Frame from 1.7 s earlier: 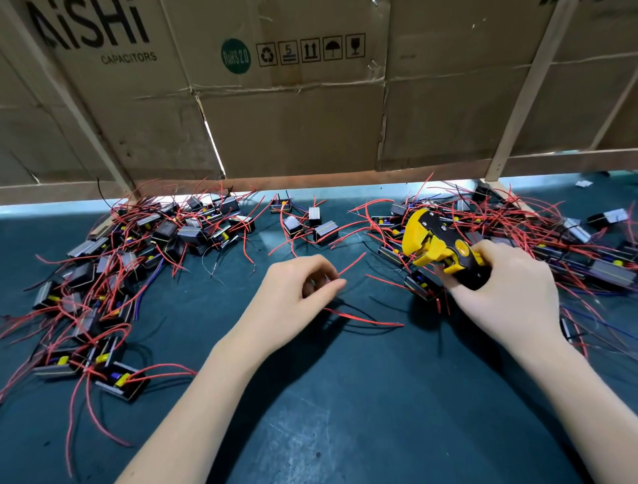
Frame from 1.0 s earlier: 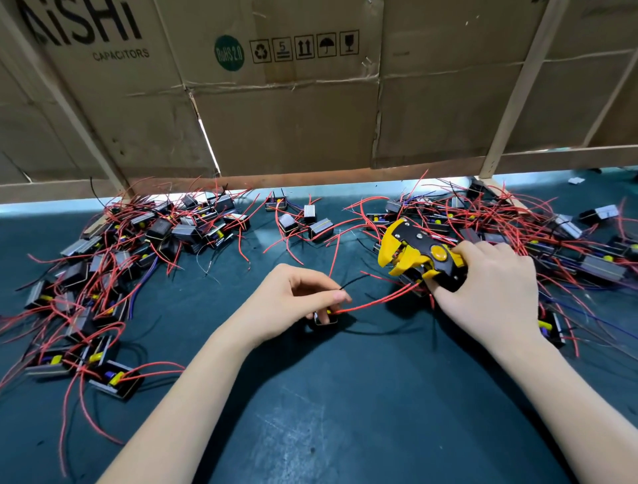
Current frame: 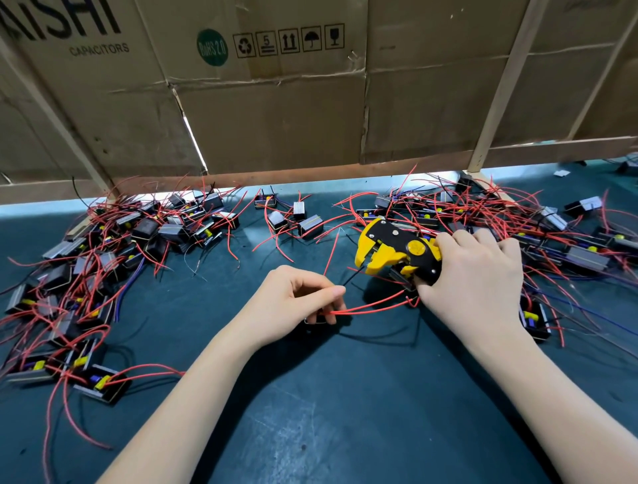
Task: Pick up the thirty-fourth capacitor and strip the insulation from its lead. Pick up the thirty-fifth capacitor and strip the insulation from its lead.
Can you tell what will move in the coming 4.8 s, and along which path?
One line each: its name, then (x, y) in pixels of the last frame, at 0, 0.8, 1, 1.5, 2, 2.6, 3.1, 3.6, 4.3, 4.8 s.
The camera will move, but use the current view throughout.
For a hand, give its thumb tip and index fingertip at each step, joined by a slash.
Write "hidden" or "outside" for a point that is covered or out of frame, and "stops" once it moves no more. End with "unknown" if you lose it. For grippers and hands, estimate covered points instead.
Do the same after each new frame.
yellow and black wire stripper: (399, 248) (415, 244) (415, 243) (412, 246) (412, 249) (433, 229) (466, 206) (461, 209) (445, 220) (440, 224)
black capacitor with red leads: (319, 318) (315, 318) (316, 326) (315, 327) (319, 326) (327, 332) (363, 252) stops
black capacitor with red leads: (311, 227) (311, 227) (311, 227) (311, 227) (311, 227) (311, 227) (311, 227) (306, 254) (319, 284) (337, 295)
left hand: (342, 288)/(343, 312) (332, 282)/(329, 270) (343, 289)/(349, 299) (346, 290)/(353, 301) (349, 292)/(357, 301) (338, 312)/(328, 309) (266, 261)/(270, 238) (261, 235)/(270, 222) (325, 295)/(322, 281) (315, 290)/(341, 286)
right hand: (426, 275)/(449, 263) (425, 263)/(453, 261) (427, 264)/(457, 262) (426, 268)/(454, 267) (411, 265)/(446, 276) (431, 249)/(460, 259) (448, 224)/(471, 245) (445, 227)/(474, 251) (435, 239)/(458, 251) (432, 243)/(455, 256)

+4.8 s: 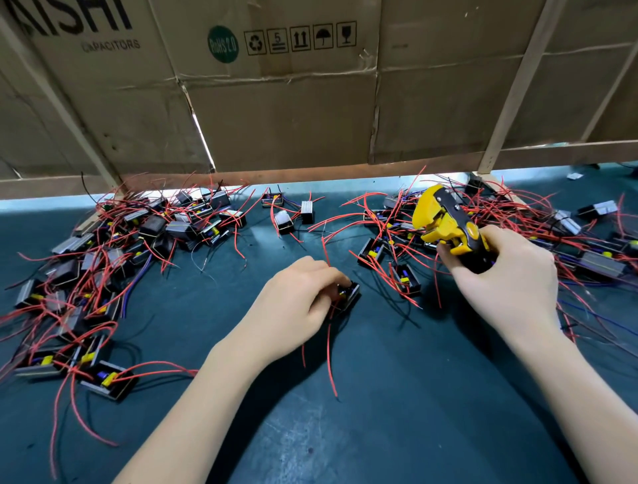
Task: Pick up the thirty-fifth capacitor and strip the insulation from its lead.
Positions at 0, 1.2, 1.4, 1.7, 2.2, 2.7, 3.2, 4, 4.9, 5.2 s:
yellow and black wire stripper: (452, 226) (446, 231) (445, 231) (444, 231) (444, 230) (445, 231) (427, 244) (403, 255) (423, 243) (421, 245)
black capacitor with red leads: (345, 295) (347, 305) (346, 308) (348, 311) (344, 322) (321, 331) (307, 323) (321, 336) (328, 327) (329, 329)
left hand: (323, 290)/(349, 286) (349, 300)/(340, 303) (331, 303)/(341, 304) (333, 311)/(343, 310) (345, 300)/(346, 296) (345, 296)/(344, 299) (345, 270)/(350, 282) (359, 280)/(362, 297) (348, 271)/(340, 277) (325, 273)/(331, 276)
right hand: (443, 245)/(466, 259) (441, 251)/(466, 263) (441, 252)/(466, 264) (441, 253)/(468, 265) (443, 252)/(467, 262) (442, 253)/(469, 264) (441, 266)/(464, 265) (416, 278)/(445, 280) (428, 261)/(455, 267) (428, 263)/(453, 269)

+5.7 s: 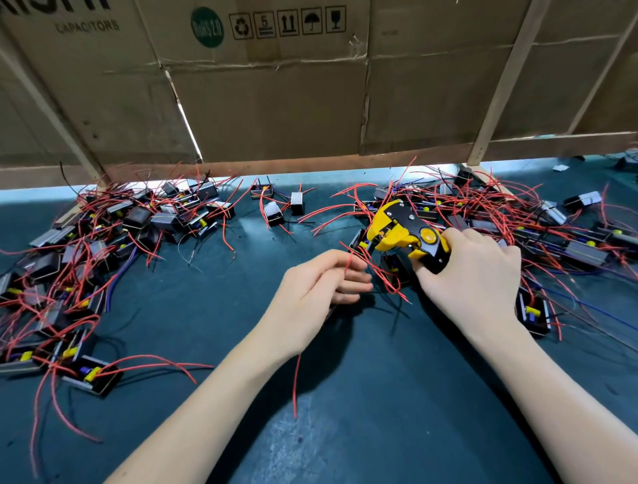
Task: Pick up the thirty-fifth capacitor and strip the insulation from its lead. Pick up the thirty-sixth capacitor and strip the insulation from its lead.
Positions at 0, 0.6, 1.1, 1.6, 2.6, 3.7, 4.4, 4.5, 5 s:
yellow and black wire stripper: (410, 234) (394, 241) (390, 248) (409, 235) (438, 231) (429, 228) (424, 232) (430, 226) (433, 225)
black capacitor with red leads: (327, 311) hidden hidden (314, 288) hidden hidden hidden hidden hidden
black capacitor with red leads: hidden hidden hidden hidden hidden (162, 234) (302, 297) (306, 296) (313, 304)
left hand: (337, 272)/(361, 276) (345, 273)/(351, 299) (339, 278)/(342, 304) (349, 306)/(325, 263) (195, 255)/(186, 218) (168, 225)/(166, 218) (311, 239)/(314, 236) (295, 243)/(300, 233) (305, 278)/(311, 283)
right hand: (416, 257)/(443, 255) (416, 263)/(434, 255) (405, 267)/(429, 274) (417, 253)/(444, 259) (416, 250)/(396, 287) (393, 246)/(410, 264) (394, 271)/(388, 280) (394, 261)/(393, 273) (411, 239)/(441, 260)

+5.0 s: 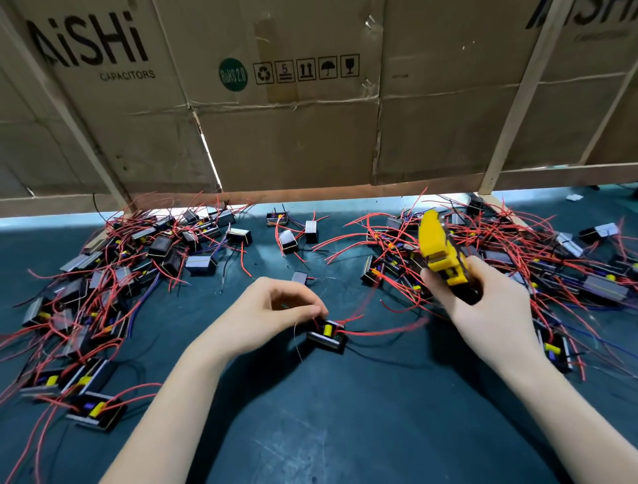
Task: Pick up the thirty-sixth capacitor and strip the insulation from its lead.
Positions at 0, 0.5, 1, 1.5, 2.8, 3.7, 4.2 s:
yellow and black wire stripper: (447, 259) (438, 263) (426, 279) (408, 278) (399, 286) (400, 289) (392, 294)
black capacitor with red leads: (327, 335) (328, 340) (334, 335) (342, 342) (352, 337) (341, 345) (338, 353)
left hand: (319, 309)/(326, 314) (336, 342)/(324, 324) (334, 329)/(331, 318) (341, 329)/(339, 318) (362, 317)/(361, 318) (368, 334)/(355, 331) (367, 346)/(353, 341)
right hand: (425, 272)/(456, 294) (425, 283)/(459, 289) (402, 307)/(397, 328) (401, 295)/(431, 300) (414, 307)/(446, 308) (416, 307)/(443, 299) (418, 317)/(439, 308)

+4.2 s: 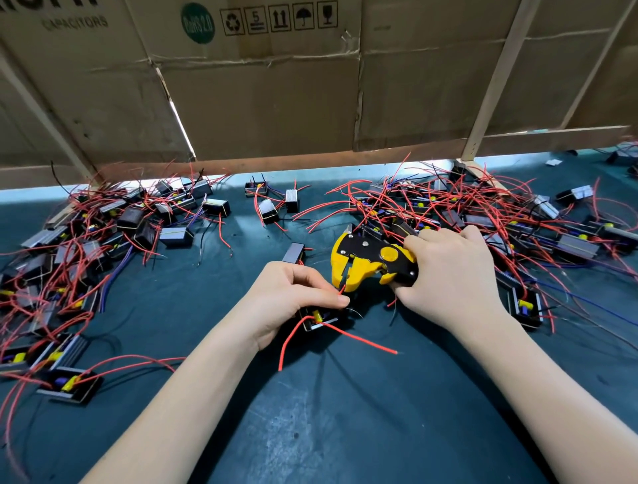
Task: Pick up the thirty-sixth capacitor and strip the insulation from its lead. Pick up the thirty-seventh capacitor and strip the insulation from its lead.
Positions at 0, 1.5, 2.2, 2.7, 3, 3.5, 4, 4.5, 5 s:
yellow and black wire stripper: (373, 258) (398, 280) (429, 219) (390, 242) (391, 246) (384, 253) (375, 252) (418, 225) (375, 244)
black capacitor with red leads: (294, 254) (289, 258) (271, 270) (313, 277) (322, 294) (325, 300) (344, 302) (346, 298) (327, 292)
left hand: (347, 309)/(333, 305) (294, 256)/(297, 258) (281, 269)/(281, 259) (309, 262)/(311, 262) (315, 280)/(321, 277) (324, 284)/(326, 280) (328, 283)/(329, 286) (330, 289)/(326, 288) (314, 280)/(312, 280)
right hand: (398, 281)/(418, 270) (389, 332)/(366, 315) (418, 228)/(442, 251) (385, 262)/(420, 268) (404, 268)/(430, 264) (405, 274)/(427, 264) (390, 271)/(417, 262) (394, 229)/(381, 260) (356, 269)/(361, 298)

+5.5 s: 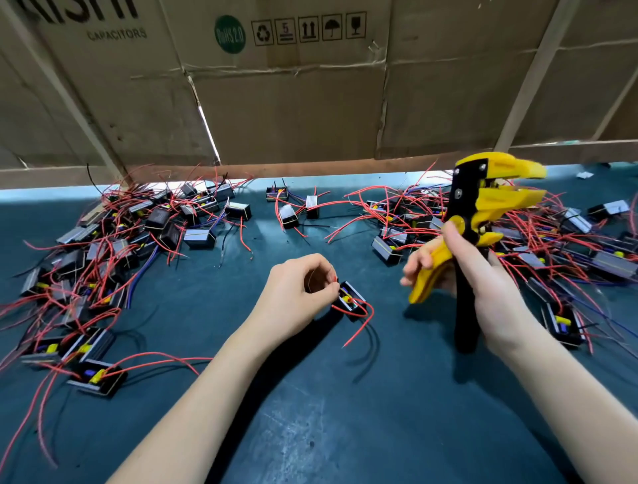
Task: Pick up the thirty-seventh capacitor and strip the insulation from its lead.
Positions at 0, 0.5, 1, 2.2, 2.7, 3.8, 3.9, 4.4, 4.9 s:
yellow and black wire stripper: (474, 222) (446, 232) (516, 215) (421, 252) (407, 251) (394, 265) stops
black capacitor with red leads: hidden (399, 290) (413, 290) (413, 290) hidden hidden hidden hidden hidden
black capacitor with red leads: (350, 300) (348, 298) (348, 297) (340, 291) (335, 284) (340, 301) (339, 302) (342, 306) (343, 300)
left hand: (333, 288)/(333, 288) (334, 284)/(330, 285) (333, 283)/(330, 284) (323, 278)/(321, 280) (338, 258)/(340, 265) (349, 286)/(348, 287) (349, 286)/(347, 287) (348, 288)/(348, 292) (351, 282)/(350, 287)
right hand: (436, 228)/(425, 272) (415, 255)/(447, 192) (487, 220)/(460, 246) (388, 294)/(396, 311) (403, 269)/(446, 275) (406, 282)/(440, 281) (405, 281)/(440, 283) (403, 288)/(439, 289) (398, 283)/(438, 290)

